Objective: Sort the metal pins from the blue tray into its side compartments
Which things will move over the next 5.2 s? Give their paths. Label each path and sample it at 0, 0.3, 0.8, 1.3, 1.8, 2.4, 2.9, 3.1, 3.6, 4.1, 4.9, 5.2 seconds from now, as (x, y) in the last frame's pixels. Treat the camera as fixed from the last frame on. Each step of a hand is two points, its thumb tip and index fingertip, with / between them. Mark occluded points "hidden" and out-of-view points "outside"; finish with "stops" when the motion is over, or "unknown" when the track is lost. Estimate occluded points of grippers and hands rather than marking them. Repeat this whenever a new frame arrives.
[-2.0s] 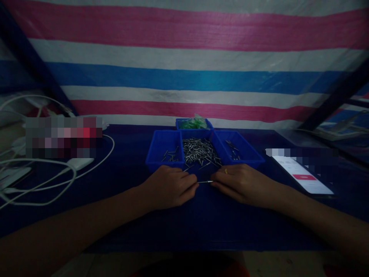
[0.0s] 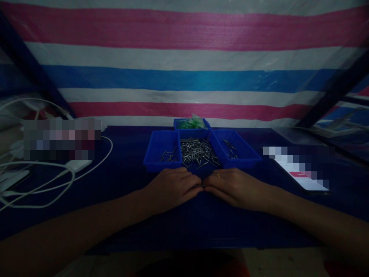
thin metal pin: hidden (202, 181) (202, 178) (214, 159) hidden hidden hidden hidden hidden hidden hidden hidden
left hand: (201, 190)/(197, 188) (196, 185)/(195, 183) (195, 181)/(189, 182) (193, 185)/(189, 183) (194, 188)/(196, 180) (193, 187)/(197, 177) (194, 191)/(199, 184) (193, 191)/(200, 184) (194, 195)/(201, 188) (195, 193)/(200, 186) (192, 188)/(202, 182) (194, 190)/(204, 181)
right hand: (208, 190)/(208, 192) (210, 184)/(213, 187) (212, 181)/(216, 185) (224, 165)/(225, 169) (221, 169)/(214, 166) (212, 181)/(200, 174) (215, 177)/(204, 175) (216, 179)/(205, 176) (215, 184)/(204, 182) (212, 188)/(208, 186) (213, 198)/(198, 187) (212, 199)/(198, 187)

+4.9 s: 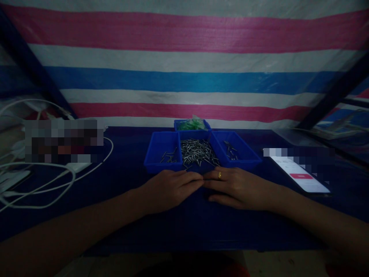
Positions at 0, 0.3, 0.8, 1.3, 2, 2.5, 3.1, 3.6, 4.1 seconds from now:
left hand: (193, 190)/(202, 184) (194, 192)/(204, 183) (194, 191)/(204, 182) (193, 190)/(204, 180) (192, 188)/(197, 183) (193, 190)/(199, 184) (192, 189)/(198, 182) (194, 191)/(199, 183) (192, 192)/(196, 188)
right hand: (213, 200)/(198, 188) (212, 200)/(198, 188) (213, 200)/(197, 187) (212, 200)/(200, 188) (212, 194)/(197, 179) (211, 193)/(198, 180) (217, 188)/(197, 175) (217, 189)/(197, 173) (214, 185)/(211, 186)

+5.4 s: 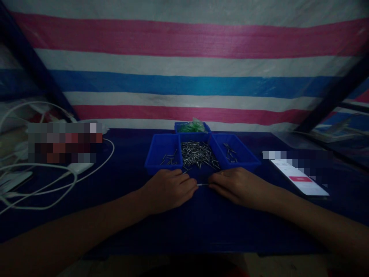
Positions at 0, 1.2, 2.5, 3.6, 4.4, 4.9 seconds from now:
thin metal pin: hidden hidden hidden hidden (195, 179) (199, 185)
left hand: (195, 188)/(191, 186) (195, 190)/(195, 187) (194, 191)/(189, 192) (191, 187)/(189, 177) (191, 189)/(191, 184) (191, 195)/(193, 194)
right hand: (213, 187)/(215, 190) (212, 191)/(214, 193) (213, 192)/(214, 194) (215, 199)/(208, 197) (214, 194)/(208, 193) (214, 195)/(209, 194)

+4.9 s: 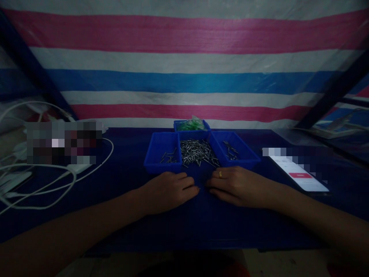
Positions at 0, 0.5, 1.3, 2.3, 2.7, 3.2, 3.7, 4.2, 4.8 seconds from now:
thin metal pin: (199, 184) (204, 191) (199, 183) (200, 189) (201, 192) (204, 193) (203, 182) (205, 184) (204, 182)
left hand: (191, 193)/(193, 192) (195, 193)/(195, 193) (193, 189)/(192, 186) (195, 195)/(197, 193) (197, 195)/(191, 193) (201, 197)/(193, 195) (195, 187)/(189, 188) stops
right hand: (214, 193)/(209, 192) (213, 199)/(206, 195) (213, 195)/(200, 189) (214, 196)/(203, 192) (213, 197)/(202, 190) (210, 197)/(208, 195) (214, 185)/(212, 185) (214, 187)/(214, 187) (213, 185)/(215, 187)

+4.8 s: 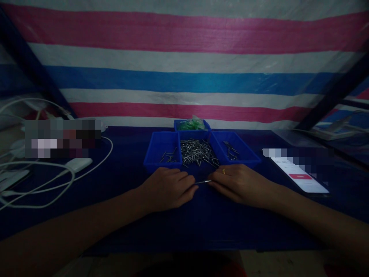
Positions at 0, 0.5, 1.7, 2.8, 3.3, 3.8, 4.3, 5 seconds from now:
right hand: (213, 185)/(215, 187) (213, 185)/(213, 187) (215, 184)/(210, 183) (210, 185)/(209, 186) (205, 183)/(208, 189) (209, 187)/(213, 190) stops

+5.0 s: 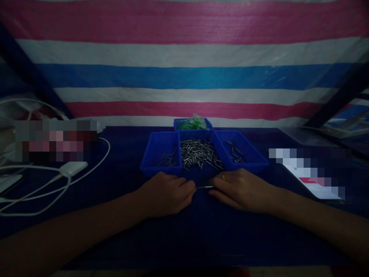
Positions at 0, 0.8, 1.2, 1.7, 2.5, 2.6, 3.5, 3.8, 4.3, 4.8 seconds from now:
thin metal pin: (205, 187) (203, 189) (202, 188) (202, 187) (204, 175) (210, 166) hidden hidden hidden hidden
right hand: (213, 194)/(217, 194) (212, 193)/(214, 193) (212, 191)/(214, 191) (213, 190)/(213, 190) (216, 189)/(212, 186) (220, 181)/(217, 179) (210, 189)/(200, 177) stops

